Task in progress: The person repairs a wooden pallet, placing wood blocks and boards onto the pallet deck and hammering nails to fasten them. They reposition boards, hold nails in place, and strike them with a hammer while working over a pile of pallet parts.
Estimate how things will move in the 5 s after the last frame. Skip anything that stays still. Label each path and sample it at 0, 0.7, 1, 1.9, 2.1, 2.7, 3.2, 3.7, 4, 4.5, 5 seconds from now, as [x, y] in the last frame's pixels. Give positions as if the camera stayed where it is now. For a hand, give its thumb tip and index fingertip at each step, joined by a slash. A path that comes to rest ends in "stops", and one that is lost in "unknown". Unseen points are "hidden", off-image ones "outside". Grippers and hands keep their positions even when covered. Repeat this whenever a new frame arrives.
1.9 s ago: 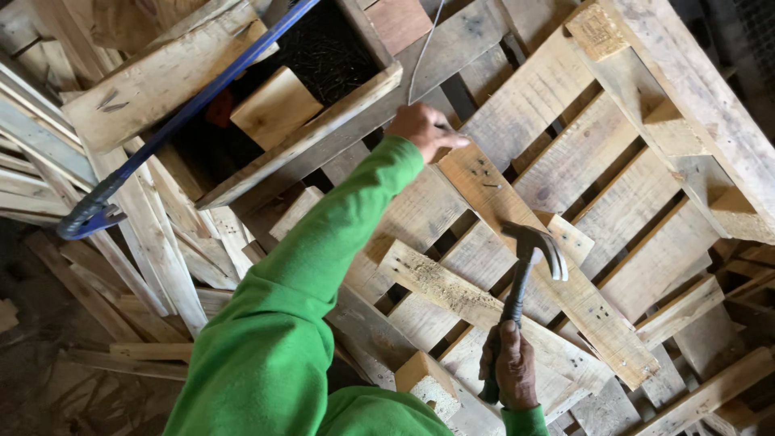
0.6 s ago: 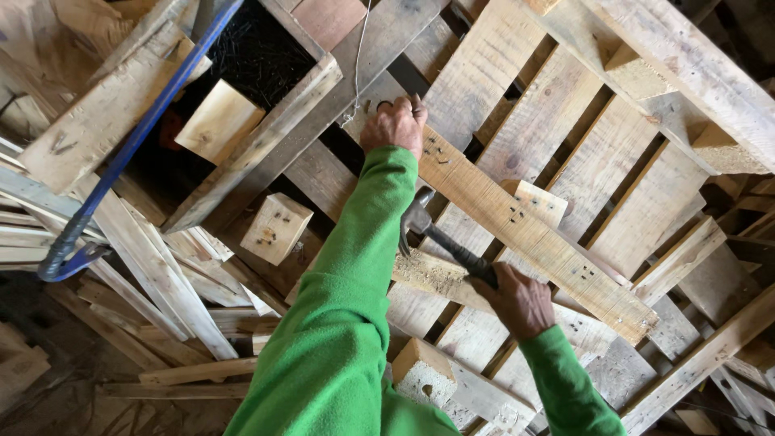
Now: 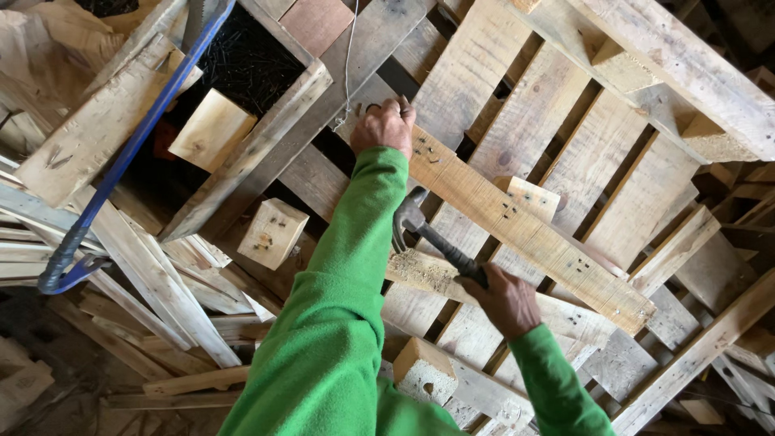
claw hammer: [438, 242] [667, 305] [661, 364] [710, 227] [702, 225] [678, 220] [658, 216] [488, 214] [455, 210] [458, 212] [459, 217]
long wooden pallet runner board: [521, 228] [517, 227] [521, 221] [509, 217] [523, 220] [520, 221] [512, 217] [515, 222] stops
handful of nails: hidden hidden hidden hidden hidden hidden hidden hidden hidden [368, 174] [378, 200]
left hand: [411, 93]/[397, 108] [396, 91]/[389, 112] [397, 89]/[390, 109] [399, 86]/[389, 102] [394, 89]/[389, 104] [394, 90]/[390, 106] [390, 91]/[387, 108] [383, 87]/[379, 103] [365, 93]/[360, 98] [358, 155]/[372, 141] [369, 178]/[376, 174]
right hand: [465, 284]/[481, 280] [557, 325]/[533, 300] [548, 288]/[526, 283] [598, 270]/[578, 270] outside/[740, 358] outside/[726, 339] [556, 286]/[545, 276] [475, 260]/[476, 266] [452, 254]/[457, 268] [451, 256]/[452, 272] [452, 263]/[451, 278]

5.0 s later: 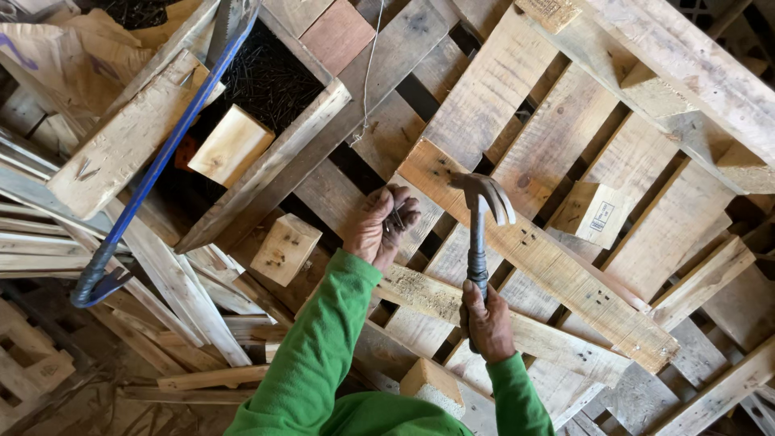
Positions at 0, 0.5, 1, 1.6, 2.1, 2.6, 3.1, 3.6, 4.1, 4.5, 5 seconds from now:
claw hammer: [477, 237] [478, 239] [476, 240] [478, 244] [496, 256] [487, 242] [490, 245] [485, 245] [524, 244] [593, 234] [511, 212]
handful of nails: [395, 218] [415, 244] [413, 241] [418, 248] [408, 212] [405, 202] [412, 161] [410, 170] [416, 169] [417, 169] [407, 161]
left hand: [386, 196]/[394, 191] [396, 209]/[421, 212] [409, 222]/[420, 216] [420, 229]/[425, 228] [400, 191]/[406, 204] [412, 184]/[414, 184] [433, 150]/[435, 141] [433, 157]/[432, 144] [427, 154]/[437, 149] [433, 160]/[441, 150] [427, 140]/[430, 122]
right hand: [468, 285]/[466, 300] [465, 282]/[464, 292] [463, 282]/[461, 294] [465, 284]/[464, 297] [479, 298]/[472, 309] [478, 286]/[472, 298] [479, 288]/[475, 295] [475, 291]/[472, 302] [489, 291]/[484, 280] [530, 308]/[517, 298] [505, 272]/[504, 287]

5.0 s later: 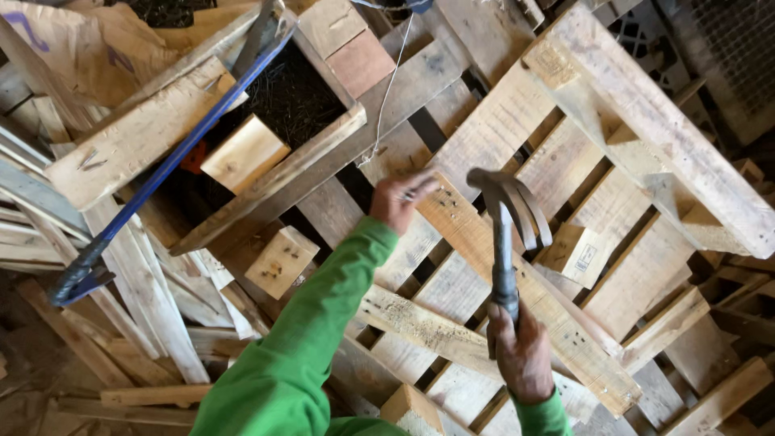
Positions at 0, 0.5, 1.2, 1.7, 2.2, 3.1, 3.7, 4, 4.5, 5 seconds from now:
claw hammer: [504, 248] [680, 397] outside outside outside [481, 251] [467, 399] outside outside outside
left hand: [433, 174]/[437, 158] [415, 147]/[411, 159] [412, 146]/[411, 159] [411, 143]/[411, 158] [410, 143]/[410, 158] [417, 150]/[413, 163] [407, 144]/[393, 151] [391, 246]/[393, 268] [392, 215]/[389, 216] [410, 187]/[387, 218]
right hand: [495, 305]/[492, 318] [600, 365]/[602, 338] [699, 349]/[666, 336] outside/[761, 354] outside/[689, 331] [496, 284]/[496, 294] outside outside [569, 407]/[588, 401] [561, 370]/[589, 367]

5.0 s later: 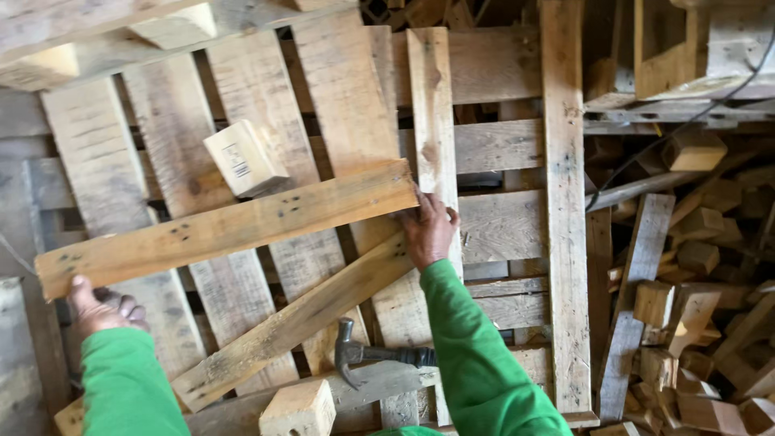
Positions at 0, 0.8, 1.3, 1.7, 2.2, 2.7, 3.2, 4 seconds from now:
long wooden pallet runner board: [230, 228] [230, 234] [224, 237] [227, 234] [238, 217] [238, 217] [238, 217] [234, 194]
wood block with printed stamp: [246, 159] [246, 159] [246, 159] [246, 159] [245, 147] [201, 133] [295, 288] [284, 256]
left hand: [68, 261]/[102, 293] [49, 277]/[121, 292] [93, 268]/[116, 297] [116, 266]/[137, 288] [267, 147]/[239, 176] [190, 155]/[202, 174] [298, 301]/[313, 313] [234, 230]/[204, 181]
right hand: [395, 207]/[410, 177] [390, 217]/[403, 184] [390, 218]/[402, 186] [392, 219]/[403, 187] [410, 217]/[423, 174] [424, 210]/[440, 171] [322, 331]/[341, 263] [320, 277]/[321, 222]

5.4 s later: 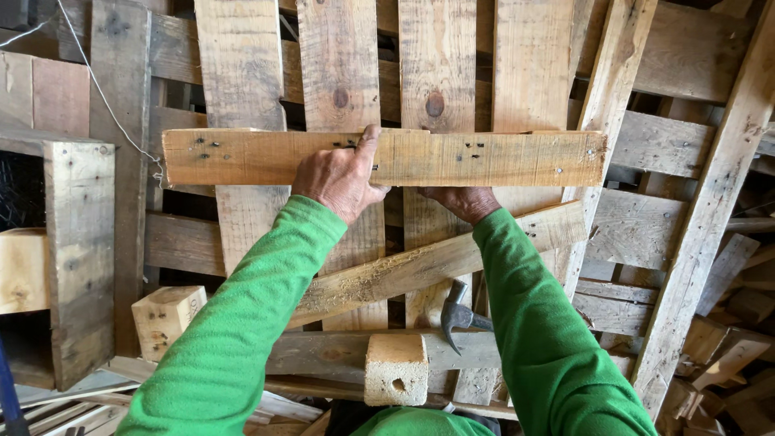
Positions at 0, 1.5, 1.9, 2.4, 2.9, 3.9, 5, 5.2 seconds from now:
claw hammer: [480, 322] [510, 324] [521, 345] [510, 312] [489, 250] [486, 226] [658, 182] [635, 275]
wood block with printed stamp: [430, 184] [412, 165] [412, 165] [412, 165] hidden hidden hidden hidden
handful of nails: hidden [422, 369] [436, 378] [403, 312] [399, 131] [401, 146] hidden hidden
left hand: [384, 195]/[372, 123] [430, 335]/[433, 338] [451, 353]/[453, 357] [412, 282]/[415, 288] [426, 130]/[425, 118] [429, 151]/[428, 138] [357, 58]/[353, 46] [368, 70]/[359, 63]
right hand: [404, 185]/[413, 149] [486, 325]/[507, 294] [491, 338]/[510, 304] [517, 324]/[535, 308] [480, 299]/[476, 301] [474, 272]/[472, 280] [578, 255]/[544, 264] [569, 322]/[550, 314]

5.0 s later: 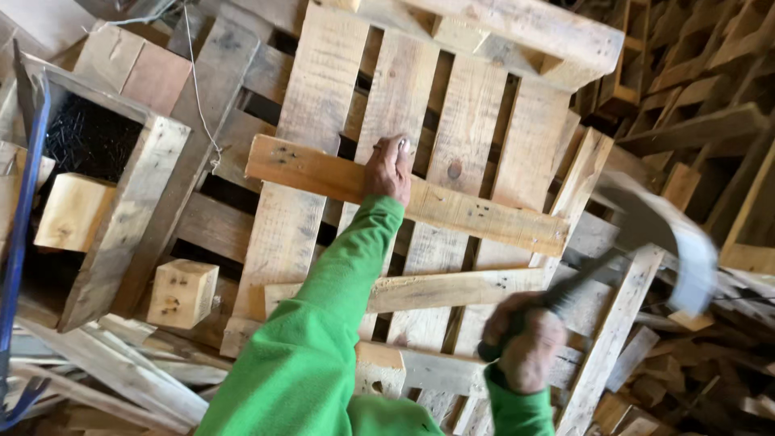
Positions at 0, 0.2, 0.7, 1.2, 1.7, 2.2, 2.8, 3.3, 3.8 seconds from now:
claw hammer: [587, 272] [564, 334] [442, 332] [439, 315] [465, 275] [452, 279] [443, 313] [430, 332] [418, 295]
long wooden pallet runner board: [409, 196] [409, 196] [405, 203] [405, 204] [407, 201] [403, 203] [403, 213] [392, 226] [402, 209]
left hand: [407, 135]/[405, 126] [412, 144]/[405, 137] [385, 229]/[387, 184] [388, 227]/[391, 184] [388, 230]/[397, 179] [384, 231]/[396, 180] [382, 242]/[394, 189] [376, 258]/[388, 206] [371, 239]/[383, 185]
right hand: [532, 310]/[507, 314] [516, 361]/[501, 355] [455, 370]/[479, 370] [440, 359]/[454, 359] [494, 303]/[512, 287] [474, 308]/[493, 295] [462, 350]/[479, 340] [445, 365]/[460, 354] [406, 270]/[438, 228]

